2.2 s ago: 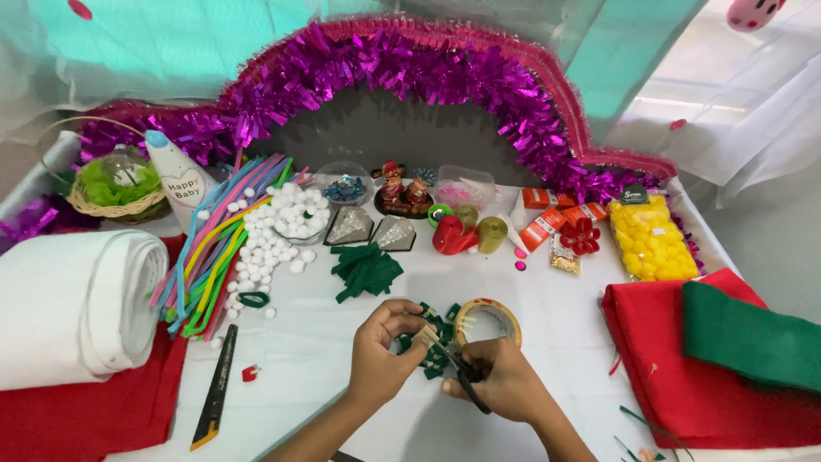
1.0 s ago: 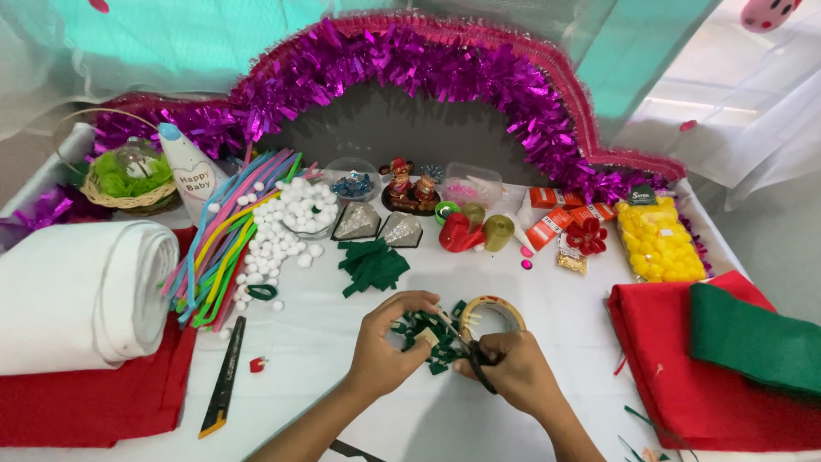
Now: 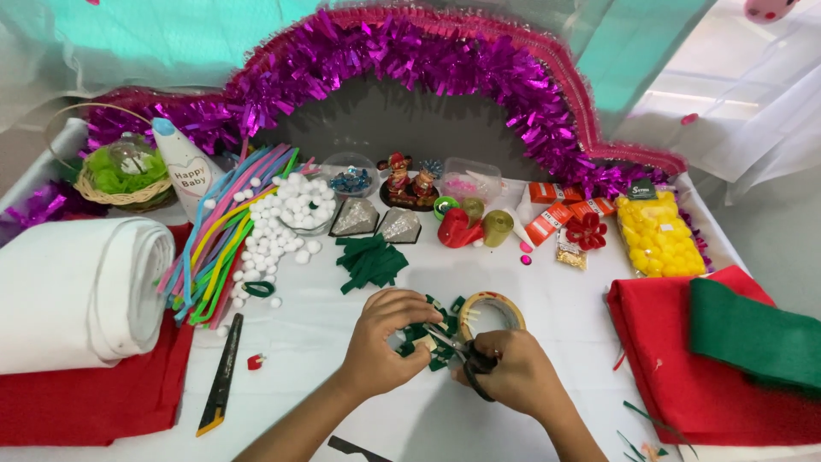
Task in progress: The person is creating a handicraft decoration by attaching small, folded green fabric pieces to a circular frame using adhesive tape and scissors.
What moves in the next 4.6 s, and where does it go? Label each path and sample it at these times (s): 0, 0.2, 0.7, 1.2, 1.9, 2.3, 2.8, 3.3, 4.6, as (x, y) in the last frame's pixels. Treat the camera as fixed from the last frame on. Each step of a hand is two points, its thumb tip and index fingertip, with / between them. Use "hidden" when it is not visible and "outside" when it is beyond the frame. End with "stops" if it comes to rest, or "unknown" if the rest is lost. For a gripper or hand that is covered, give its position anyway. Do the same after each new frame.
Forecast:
black-handled scissors: (467, 355) (470, 358) (505, 321) (519, 319) (519, 309) (517, 310) (518, 312) (504, 325) (465, 364)
small piece of beige tape: (426, 344) (423, 341) hidden hidden (454, 373) (455, 372) (454, 373) (434, 321) (431, 329)
left hand: (424, 342)/(440, 322) (418, 338)/(437, 309) (438, 360)/(473, 344) (438, 358)/(468, 353) (451, 369)/(468, 306) (451, 371)/(470, 310) (453, 370)/(472, 309) (437, 318)/(423, 277) (433, 332)/(422, 304)
right hand: (460, 375)/(496, 372) (458, 381)/(496, 374) (482, 336)/(487, 342) (490, 330)/(499, 323) (503, 321)/(486, 312) (498, 320)/(490, 311) (498, 317)/(493, 312) (483, 330)/(482, 320) (441, 380)/(490, 372)

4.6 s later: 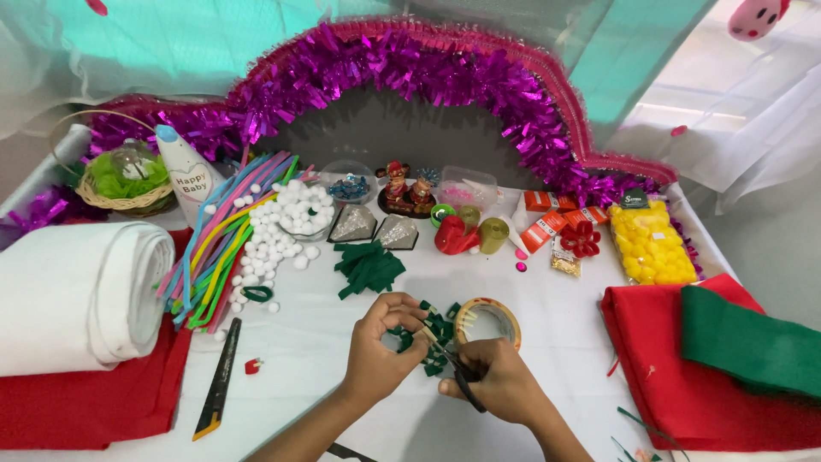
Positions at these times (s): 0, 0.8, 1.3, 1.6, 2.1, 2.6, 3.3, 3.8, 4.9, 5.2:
black-handled scissors: (459, 370) (466, 350) (465, 357) (462, 362) (502, 325) (501, 330) (512, 316) (512, 317) (515, 317) (492, 334)
small piece of beige tape: (425, 334) (418, 345) (419, 352) (419, 354) hidden hidden hidden hidden (452, 366) (442, 333)
left hand: (427, 337)/(417, 309) (417, 342)/(427, 312) (420, 351)/(435, 326) (417, 351)/(435, 321) (428, 366)/(466, 346) (430, 377)/(473, 363) (432, 370)/(464, 326) (452, 367)/(471, 308) (453, 367)/(474, 308) (447, 330)/(435, 287)
right hand: (435, 385)/(484, 377) (447, 362)/(488, 371) (452, 369)/(491, 373) (451, 380)/(484, 375) (482, 338)/(489, 348) (481, 353)/(483, 343) (490, 321)/(486, 313) (493, 321)/(488, 317) (492, 315)/(497, 319) (470, 334)/(474, 331)

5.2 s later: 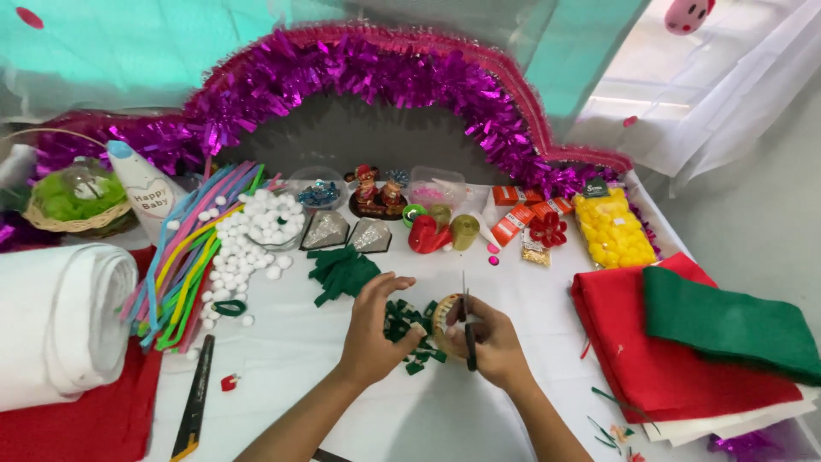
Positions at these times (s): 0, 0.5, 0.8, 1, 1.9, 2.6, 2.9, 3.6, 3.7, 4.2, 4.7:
black-handled scissors: (467, 326) (466, 338) (455, 344) (455, 345) (462, 332) (444, 361) (444, 361) (441, 346) (450, 339) stops
small piece of beige tape: (418, 330) (417, 337) (425, 348) (426, 348) (415, 328) (411, 324) (412, 325) (406, 326) (404, 328) (407, 341) (408, 343)
left hand: (423, 326)/(408, 285) (420, 335)/(414, 340) (429, 345)/(417, 350) (429, 346)/(418, 350) (417, 329)/(411, 337) (415, 326)/(409, 332) (416, 327)/(413, 330) (411, 327)/(407, 333) (408, 327)/(406, 332) (407, 340)/(409, 316) (409, 342)/(412, 324)
right hand: (446, 328)/(450, 325) (435, 339)/(449, 329) (431, 349)/(443, 345) (432, 349)/(441, 348) (437, 337)/(439, 328) (420, 374)/(458, 372) (421, 373)/(463, 369) (423, 358)/(466, 363) (431, 347)/(476, 357) (439, 348)/(461, 347) (437, 345)/(461, 342)

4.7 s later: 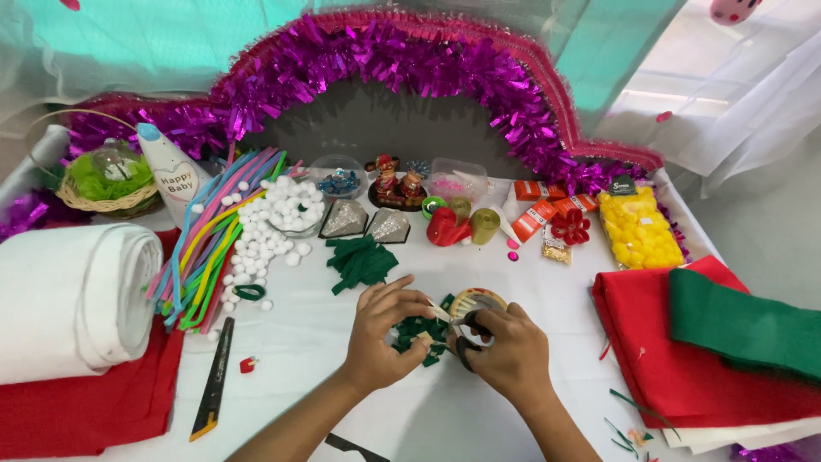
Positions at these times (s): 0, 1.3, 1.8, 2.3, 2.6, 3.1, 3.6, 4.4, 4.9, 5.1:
black-handled scissors: (464, 332) (500, 313) (502, 313) (511, 299) (512, 299) (512, 299) (511, 302) (475, 335) (478, 341) (482, 336)
small piece of beige tape: (425, 338) hidden hidden (453, 365) (458, 363) (461, 358) (461, 357) (434, 318) (451, 339) (454, 343)
left hand: (426, 337)/(430, 319) (436, 364)/(459, 335) (438, 371)/(456, 351) (455, 364)/(465, 304) (460, 362)/(468, 299) (462, 360)/(467, 299) (460, 359)/(467, 300) (440, 314)/(432, 315) (451, 338)/(442, 345) (455, 342)/(448, 348)
right hand: (453, 340)/(477, 339) (478, 324)/(477, 328) (477, 331)/(485, 326) (491, 300)/(491, 297) (492, 300)/(494, 302) (490, 299)/(493, 301) (490, 301)/(494, 306) (451, 342)/(461, 340) (455, 344)/(463, 349) (463, 342)/(464, 346)

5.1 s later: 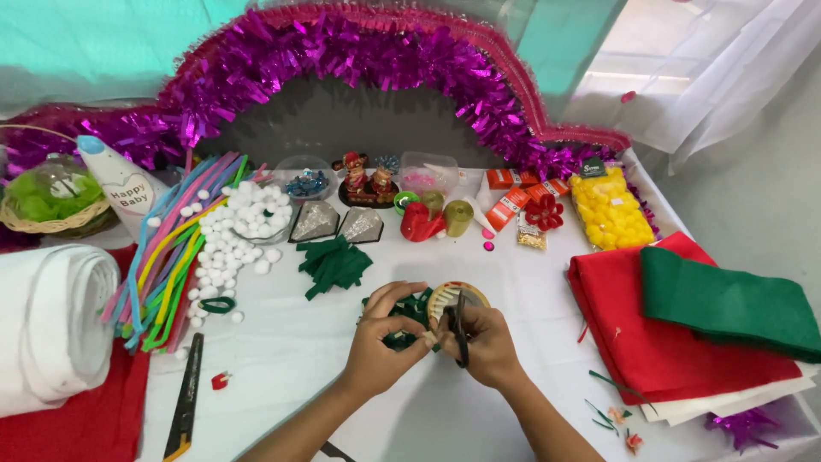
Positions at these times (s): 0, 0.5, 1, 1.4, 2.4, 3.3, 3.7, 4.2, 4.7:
black-handled scissors: (459, 329) (455, 331) (463, 328) (455, 333) (441, 340) (433, 338) (432, 333) (440, 326) (439, 330)
small piece of beige tape: (431, 338) (430, 338) (434, 338) (429, 338) (405, 307) (408, 308) (407, 303) (416, 301) (416, 314)
left hand: (432, 337)/(425, 343) (431, 335)/(426, 343) (433, 345)/(433, 345) (434, 340)/(429, 343) (406, 314)/(401, 319) (410, 318)/(410, 320) (410, 316)/(406, 319) (396, 320)/(404, 300) (397, 326)/(408, 314)
right hand: (441, 336)/(442, 340) (439, 340)/(440, 343) (448, 340)/(449, 343) (437, 344)/(438, 345) (424, 347)/(444, 331) (421, 351)/(458, 352) (417, 346)/(451, 354) (427, 332)/(445, 333) (435, 340)/(445, 336)

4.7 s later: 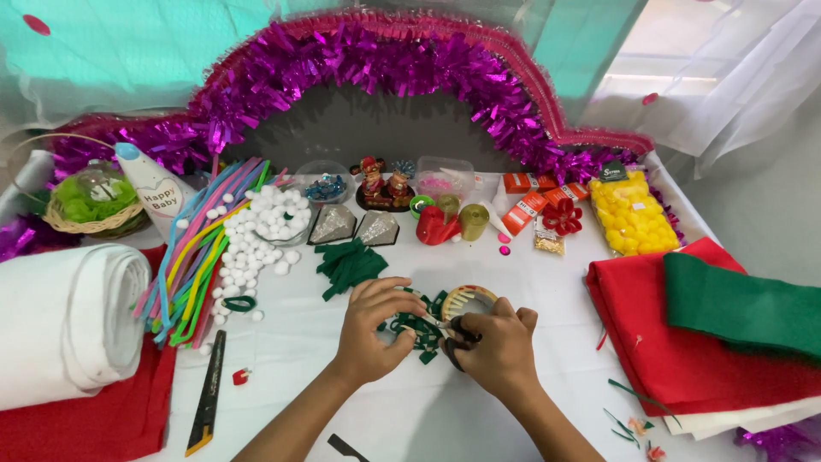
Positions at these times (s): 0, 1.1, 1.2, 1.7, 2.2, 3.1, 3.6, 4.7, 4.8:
black-handled scissors: (454, 336) (489, 312) (503, 304) (514, 294) (492, 308) (476, 315) (483, 309) (465, 342) (465, 341)
left hand: (411, 330)/(422, 319) (426, 367)/(455, 346) (425, 363)/(444, 348) (432, 366)/(446, 308) (431, 367)/(448, 318) (431, 368)/(457, 344) (431, 369)/(455, 345) (445, 345)/(428, 304) (445, 346)/(428, 306)
right hand: (449, 345)/(460, 342) (469, 335)/(472, 327) (482, 321)/(484, 313) (494, 296)/(495, 300) (474, 324)/(470, 313) (476, 335)/(478, 329) (486, 326)/(497, 329) (436, 350)/(443, 340) (440, 350)/(447, 340)

